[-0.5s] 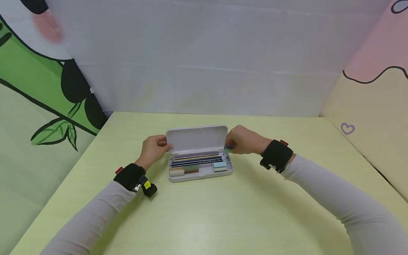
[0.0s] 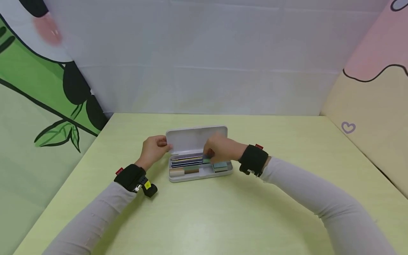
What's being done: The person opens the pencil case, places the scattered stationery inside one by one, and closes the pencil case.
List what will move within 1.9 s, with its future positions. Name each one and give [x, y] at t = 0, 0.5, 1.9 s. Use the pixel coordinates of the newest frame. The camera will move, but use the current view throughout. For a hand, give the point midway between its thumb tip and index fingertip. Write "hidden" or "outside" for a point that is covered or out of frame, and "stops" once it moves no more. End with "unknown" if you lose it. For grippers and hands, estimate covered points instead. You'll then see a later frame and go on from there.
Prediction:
small green eraser: [207, 160] [205, 168] [206, 170]

